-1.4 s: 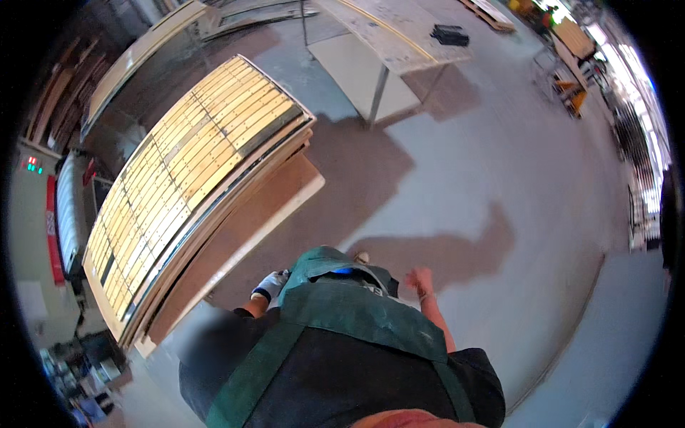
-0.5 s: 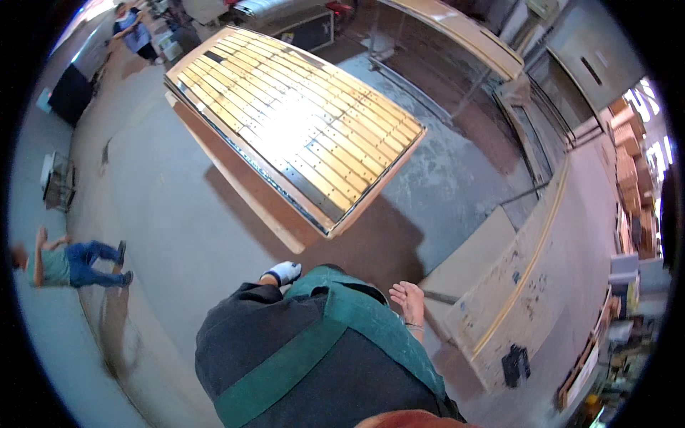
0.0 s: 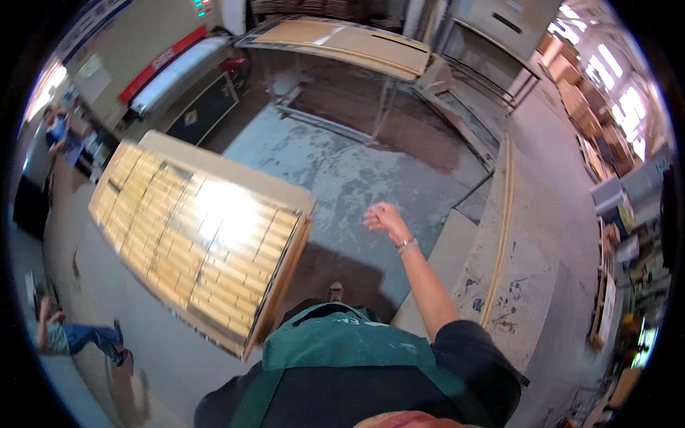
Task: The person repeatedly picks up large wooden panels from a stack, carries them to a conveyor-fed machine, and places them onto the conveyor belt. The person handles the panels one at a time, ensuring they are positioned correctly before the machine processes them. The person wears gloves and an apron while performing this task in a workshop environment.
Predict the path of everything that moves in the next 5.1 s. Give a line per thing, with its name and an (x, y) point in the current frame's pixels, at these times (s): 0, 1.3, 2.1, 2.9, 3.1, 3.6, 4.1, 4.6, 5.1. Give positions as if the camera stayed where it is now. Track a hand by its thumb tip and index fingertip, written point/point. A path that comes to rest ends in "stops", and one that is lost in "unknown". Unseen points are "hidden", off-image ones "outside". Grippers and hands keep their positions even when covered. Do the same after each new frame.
mostly empty wooden tray panel with a few slats: (340, 40) (340, 40) (352, 43) (329, 75) (326, 76) (296, 77) (262, 80) (233, 89) (227, 81)
left hand: (279, 333)/(278, 339) (318, 93)/(320, 97) (388, 76)/(388, 78) (328, 95)/(334, 101) (329, 102)/(334, 109) (319, 96)/(320, 106) (300, 101)/(305, 110) (255, 112)/(261, 121) (241, 98)/(247, 102)
right hand: (374, 209)/(371, 211) (436, 60)/(436, 64) (425, 54)/(428, 60) (399, 70)/(396, 83) (390, 64)/(385, 77) (362, 69)/(358, 74) (327, 61)/(325, 67) (291, 64)/(291, 70) (299, 61)/(294, 72)

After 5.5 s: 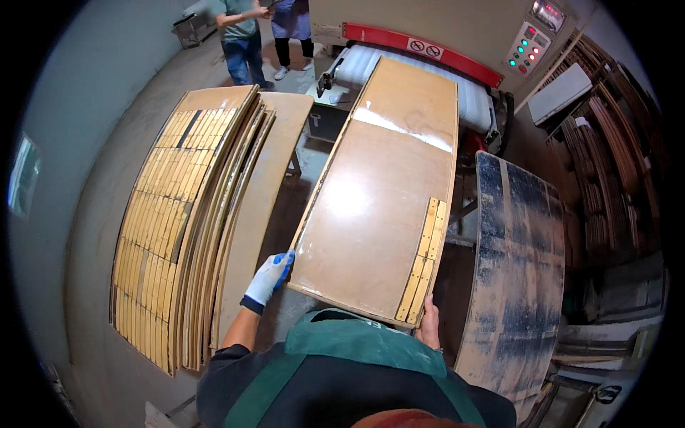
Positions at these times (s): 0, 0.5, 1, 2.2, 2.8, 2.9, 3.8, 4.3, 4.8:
mostly empty wooden tray panel with a few slats: (385, 173) (383, 179) (395, 182) (397, 186) (400, 180) (405, 180) (422, 148) (422, 132) (423, 112)
left hand: (293, 254)/(291, 271) (296, 268)/(291, 277) (294, 264)/(289, 273) (287, 262)/(287, 266) (289, 260)/(287, 266) (292, 258)/(290, 267) (323, 231)/(319, 243) (336, 207)/(330, 220) (348, 185)/(344, 200)
right hand: (430, 296)/(415, 294) (432, 295)/(418, 294) (428, 295)/(414, 295) (425, 293)/(409, 293) (424, 292)/(409, 292) (427, 291)/(412, 291) (452, 260)/(438, 263) (456, 240)/(442, 243) (461, 220)/(448, 223)

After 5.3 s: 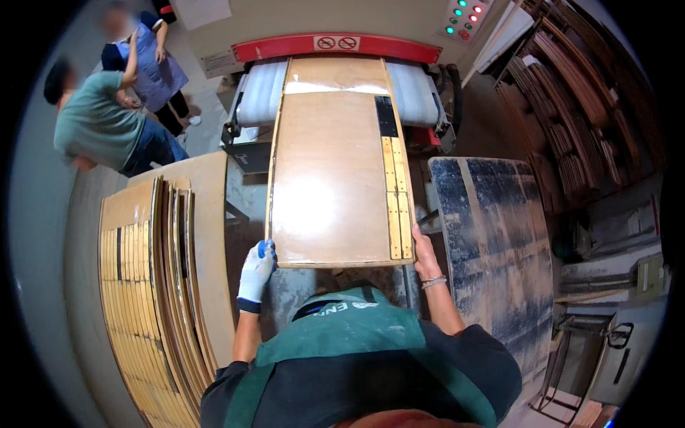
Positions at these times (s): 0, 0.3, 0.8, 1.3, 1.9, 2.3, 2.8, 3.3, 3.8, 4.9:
mostly empty wooden tray panel with a few slats: (337, 128) (335, 120) (327, 116) (337, 120) (346, 109) (328, 88) stops
wooden tray panel of slats with one black slat: (131, 310) (131, 310) (131, 310) (131, 310) (131, 310) (131, 310) (131, 310) (131, 310) (131, 310) (153, 332)
left hand: (269, 243)/(272, 254) (267, 228)/(269, 239) (263, 211)/(273, 220) (273, 276)/(279, 281) (258, 332)/(260, 331) (227, 372)/(228, 365) (145, 404)/(132, 402) (122, 363)/(113, 367) (125, 375)/(115, 375) outside
right hand: (414, 226)/(401, 231) (410, 212)/(397, 219) (419, 199)/(403, 201) (427, 182)/(411, 183) (426, 150)/(413, 145) (357, 166)/(349, 168) (130, 266)/(123, 258) (109, 325)/(98, 307) (104, 270)/(97, 254) (172, 192)/(182, 201)

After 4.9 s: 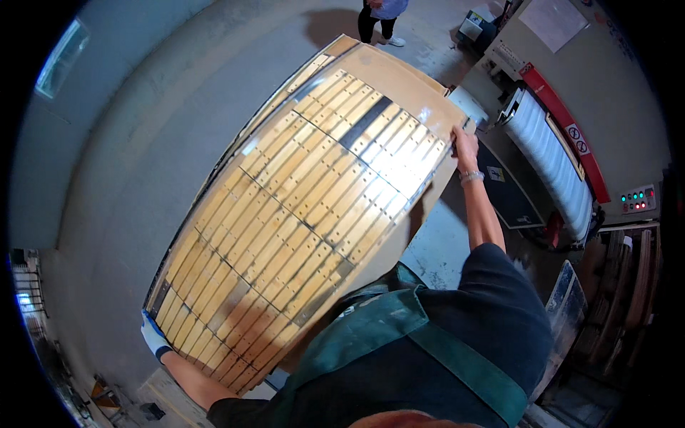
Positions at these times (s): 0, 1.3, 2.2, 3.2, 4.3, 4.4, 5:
wooden tray panel of slats with one black slat: (300, 214) (285, 213) (281, 215) (247, 271) (224, 287) (219, 286) (200, 309)
left hand: (143, 310)/(150, 316) (141, 313)/(146, 313) (150, 307)/(149, 300) (156, 298)/(169, 303) (188, 300)/(206, 298) (188, 299)/(207, 298) (192, 296)/(210, 295)
right hand: (456, 128)/(452, 141) (448, 167)/(432, 158) (450, 158)/(434, 150) (274, 375)/(255, 365) (300, 363)/(296, 352) (300, 362)/(297, 351) (304, 358)/(302, 347)

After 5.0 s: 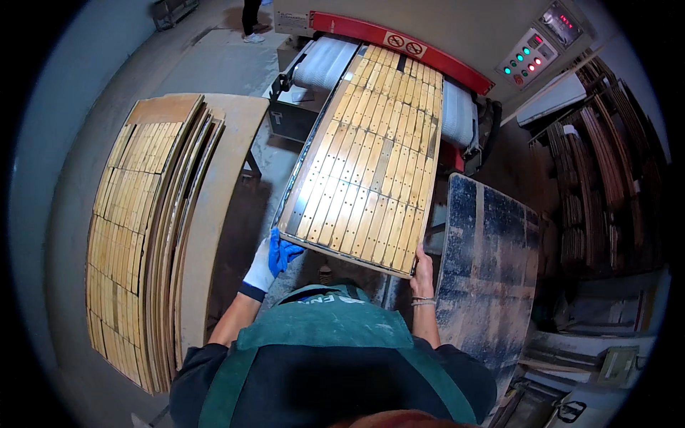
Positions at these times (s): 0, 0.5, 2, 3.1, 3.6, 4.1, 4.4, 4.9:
wooden tray panel of slats with one black slat: (375, 144) (368, 173) (379, 171) (384, 154) (204, 111) stops
wooden tray panel of slats with one brown slat: (126, 230) (126, 230) (126, 230) (126, 230) (103, 314) (109, 312) (110, 302) (106, 299)
left hand: (274, 228)/(294, 227) (279, 221)/(298, 221) (231, 329)/(244, 321) (170, 384)/(174, 369) (95, 396)/(96, 396) (82, 380)/(87, 380) (83, 384)/(89, 382) (78, 386)/(84, 382)
right hand: (419, 245)/(407, 244) (423, 259)/(411, 251) (434, 242)/(417, 233) (427, 211)/(414, 208) (205, 154)/(202, 168) (183, 159)/(188, 170) (192, 162)/(193, 171) (184, 189)/(182, 189)

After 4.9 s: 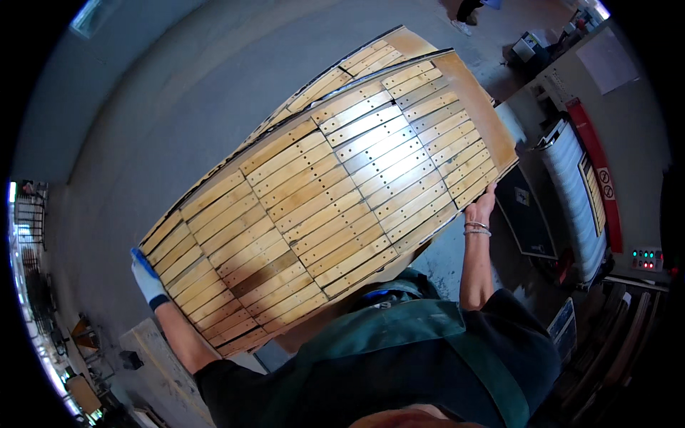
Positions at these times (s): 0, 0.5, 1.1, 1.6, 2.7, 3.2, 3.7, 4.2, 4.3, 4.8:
wooden tray panel of slats with one brown slat: (326, 203) (339, 185) (339, 189) (334, 199) (274, 236) (288, 257) (284, 275) (285, 294) (283, 293) (275, 301)
left hand: (135, 249)/(149, 244) (137, 272)/(141, 266) (145, 258)/(153, 249) (142, 260)/(141, 250) (177, 249)/(175, 242) (184, 252)/(191, 261) (192, 272)/(199, 272) (184, 283)/(195, 289) (184, 280)/(195, 286) (187, 277)/(200, 282)
right hand: (494, 181)/(482, 171) (495, 185)/(486, 172) (502, 179)/(491, 163) (497, 172)/(488, 161) (323, 313)/(302, 297) (297, 337)/(290, 321) (286, 347)/(284, 334) (279, 362)/(275, 350) (279, 359)/(275, 347) (262, 367)/(261, 354)

